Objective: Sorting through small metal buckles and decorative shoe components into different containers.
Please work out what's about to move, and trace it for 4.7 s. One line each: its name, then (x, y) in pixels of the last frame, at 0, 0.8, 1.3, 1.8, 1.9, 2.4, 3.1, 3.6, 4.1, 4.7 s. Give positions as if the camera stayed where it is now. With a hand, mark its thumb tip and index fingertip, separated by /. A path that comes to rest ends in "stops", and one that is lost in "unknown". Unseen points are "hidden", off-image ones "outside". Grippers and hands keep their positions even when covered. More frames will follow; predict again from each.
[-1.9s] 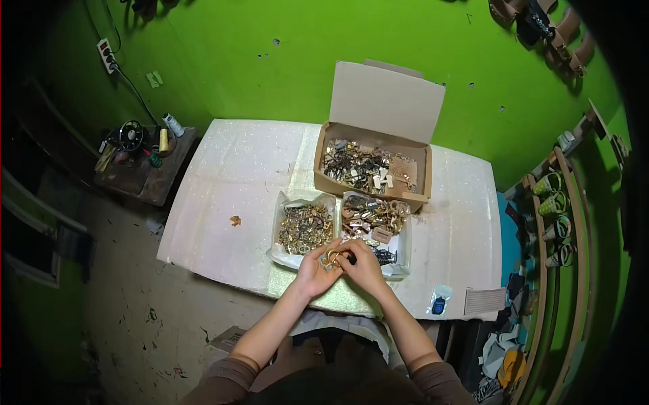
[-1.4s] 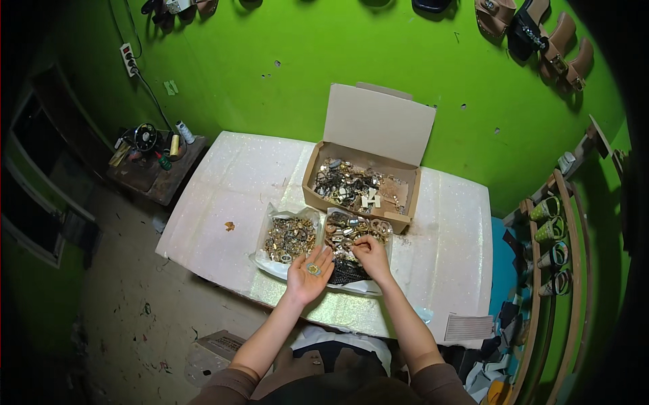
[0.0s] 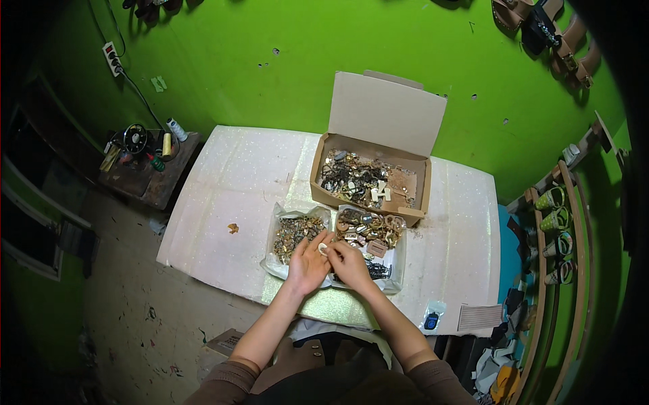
H-shaped pale gold buckle: (380, 192) (380, 192) (380, 192) (380, 192) (380, 192) (380, 192) (380, 192) (379, 192) (377, 164) (336, 182)
small shiny metal buckle: (323, 249) (344, 248) (345, 238) hidden hidden hidden hidden hidden hidden hidden
left hand: (305, 238)/(325, 231) (292, 229)/(313, 227) (286, 230)/(308, 228) (296, 224)/(317, 220) (303, 222)/(323, 217) (330, 201)/(348, 195) (332, 167)/(341, 161) (330, 169)/(344, 161) (338, 174)/(355, 167) (316, 172)/(330, 159)
right hand: (326, 254)/(327, 248) (347, 253)/(350, 252) (346, 244)/(352, 240) (345, 250)/(348, 247) (346, 251)/(348, 245) (416, 216)/(412, 211) (382, 202)/(380, 194) (385, 200)/(384, 195) (383, 178)/(383, 177) (364, 202)/(356, 189)

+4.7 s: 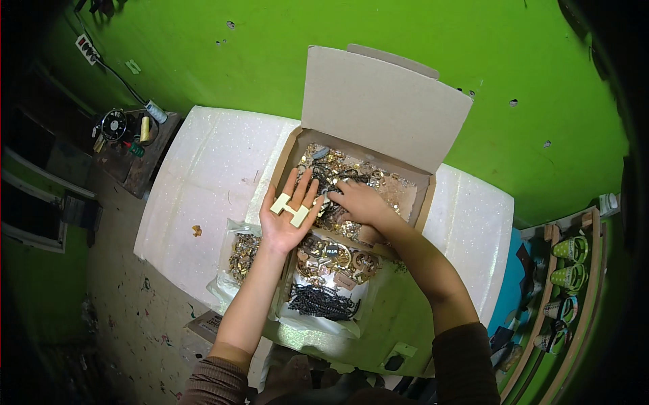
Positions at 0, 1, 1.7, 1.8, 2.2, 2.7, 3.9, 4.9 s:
H-shaped pale gold buckle: (290, 210) (301, 200) (298, 199) (301, 200) (299, 198) hidden (301, 197) (311, 200)
gold chain-link ornament: hidden hidden (352, 199) (348, 185) (301, 192) hidden (304, 190) (314, 194)
left hand: (275, 185)/(295, 168) (285, 175)/(307, 160) (282, 179)/(304, 165) (287, 181)/(308, 168) (290, 180)/(303, 167) unknown
right hand: (345, 216)/(336, 198) (353, 237)/(338, 215) (348, 215)/(345, 195) (344, 200)/(342, 180) (340, 187)/(335, 173) (349, 235)/(346, 229) (352, 226)/(345, 210) (348, 190)/(344, 185)

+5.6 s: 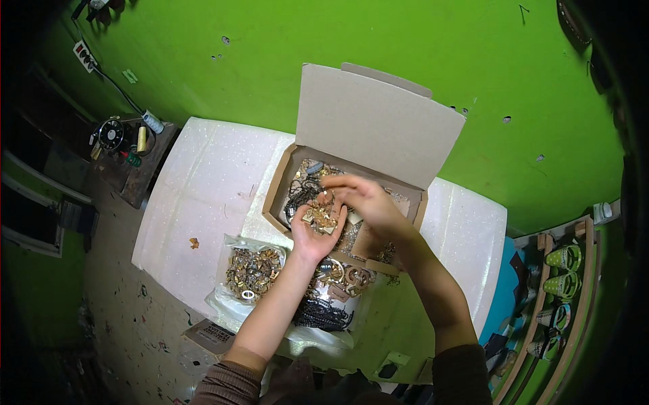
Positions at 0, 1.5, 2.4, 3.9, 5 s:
H-shaped pale gold buckle: (317, 223) (279, 276) (232, 285) (267, 309) (245, 293)
gold chain-link ornament: (321, 216) (287, 269) (239, 281) (272, 302) (255, 291)
thin dark beaded strip: hidden (388, 252) (336, 321) hidden hidden
handful of small gold ornaments: (321, 219) (286, 273) (237, 283) (270, 305) (249, 292)
left hand: (311, 204)/(321, 196) (279, 251)/(284, 249) (238, 267)/(240, 265) (262, 289)/(269, 285) (239, 276)/(243, 272)
right hand: (342, 200)/(325, 189) (394, 248)/(388, 242) (340, 321)/(340, 315) (283, 323)/(284, 310) (268, 301)/(267, 296)

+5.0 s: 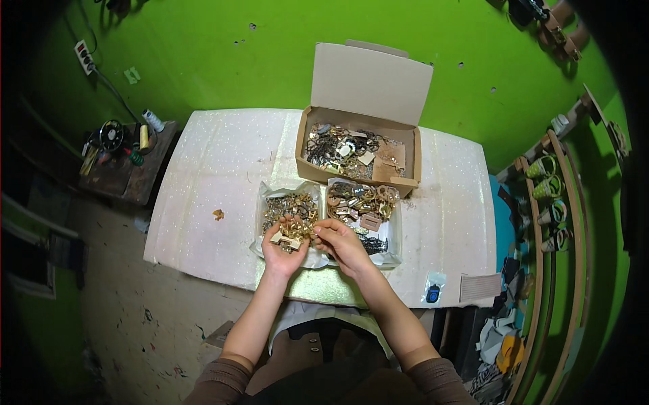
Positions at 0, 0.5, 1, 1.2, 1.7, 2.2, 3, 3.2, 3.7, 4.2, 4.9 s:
H-shaped pale gold buckle: (286, 241) (273, 237) (277, 230) (277, 229) (288, 232) (289, 244) (296, 248) (291, 243) (275, 230) (268, 222) (356, 218)
gold chain-link ornament: (298, 231) (289, 231) (357, 228) (370, 228) (359, 220) (347, 217) hidden hidden hidden hidden hidden
handful of small gold ornaments: (289, 239) (275, 238) (279, 230) (278, 230) (289, 233) (290, 246) (296, 250) (292, 248) (275, 238) (272, 232) (298, 243)
left hand: (278, 224)/(282, 219) (272, 222)/(282, 216) (279, 212)/(281, 210) (276, 211)/(279, 209) (284, 213)/(286, 211) (281, 226)/(282, 223) (288, 232)/(290, 229) (283, 229)/(287, 225) (270, 219)/(273, 219) (271, 215)/(274, 215) (297, 221)/(301, 220)
right hand: (316, 231)/(313, 228) (302, 233)/(301, 230) (355, 229)/(358, 225) (373, 233)/(376, 231) (366, 220)/(367, 218) (352, 221)/(353, 220) (319, 252)/(319, 243) (308, 250)/(308, 241) (289, 237)/(292, 230) (285, 231)/(287, 226) (371, 224)/(367, 225)

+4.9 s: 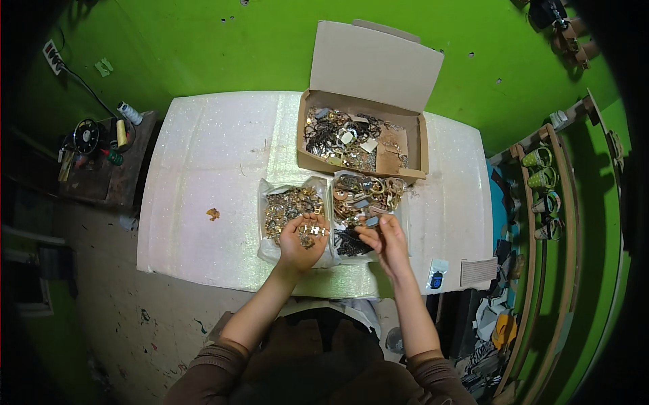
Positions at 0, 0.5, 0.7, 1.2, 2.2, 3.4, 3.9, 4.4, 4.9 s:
shiny segmented bar ornament: (313, 231) (317, 230) (313, 233) (312, 236) (365, 212) hidden hidden hidden hidden
handful of small gold ornaments: (306, 240) (313, 241) (310, 246) (309, 249) (282, 238) (286, 239) (304, 235) (308, 247) (293, 251)
small rhinestone ornament: hidden hidden hidden hidden hidden hidden (373, 217) (384, 222) (357, 232)
left hand: (303, 217)/(307, 215) (303, 220)/(305, 218) (299, 225)/(301, 224) (296, 229)/(298, 225) (276, 220)/(281, 211) (281, 218)/(293, 208) (299, 215)/(306, 204) (296, 229)/(299, 218) (281, 234)/(284, 222)
right hand: (383, 218)/(378, 220) (384, 229)/(386, 225) (380, 229)/(381, 227) (378, 225)/(374, 218) (359, 215)/(361, 207) (298, 233)/(296, 223) (378, 211)/(375, 211) (386, 215)/(383, 212) (361, 228)/(349, 223)

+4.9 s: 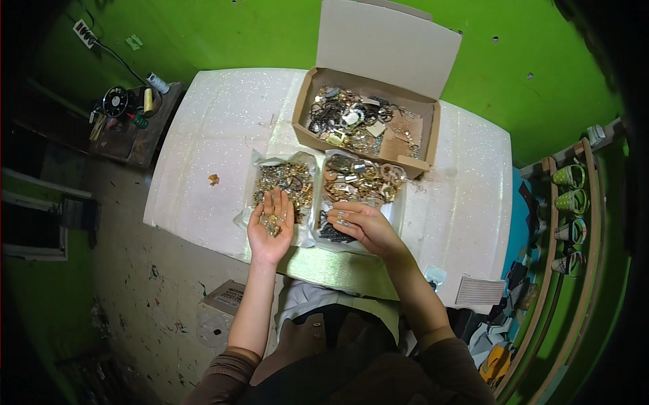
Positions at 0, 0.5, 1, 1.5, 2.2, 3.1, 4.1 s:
handful of small gold ornaments: (271, 224) (245, 210) (250, 203) (259, 210) (253, 212) (258, 204) (306, 229)
small rhinestone ornament: (342, 217) (300, 185) (301, 167) hidden hidden hidden hidden
small gold clasp: hidden hidden hidden hidden hidden (299, 192) (334, 213)
left hand: (263, 205)/(267, 194) (241, 190)/(249, 180) (250, 182)/(264, 175) (263, 192)/(284, 187) (260, 190)/(282, 187) (260, 183)/(277, 175) (301, 208)/(317, 196)
right hand: (346, 213)/(336, 205) (305, 189)/(303, 174) (312, 177)/(308, 163) (268, 202)/(268, 196) (297, 190)/(289, 183) (301, 195)/(303, 190) (343, 218)/(338, 214)

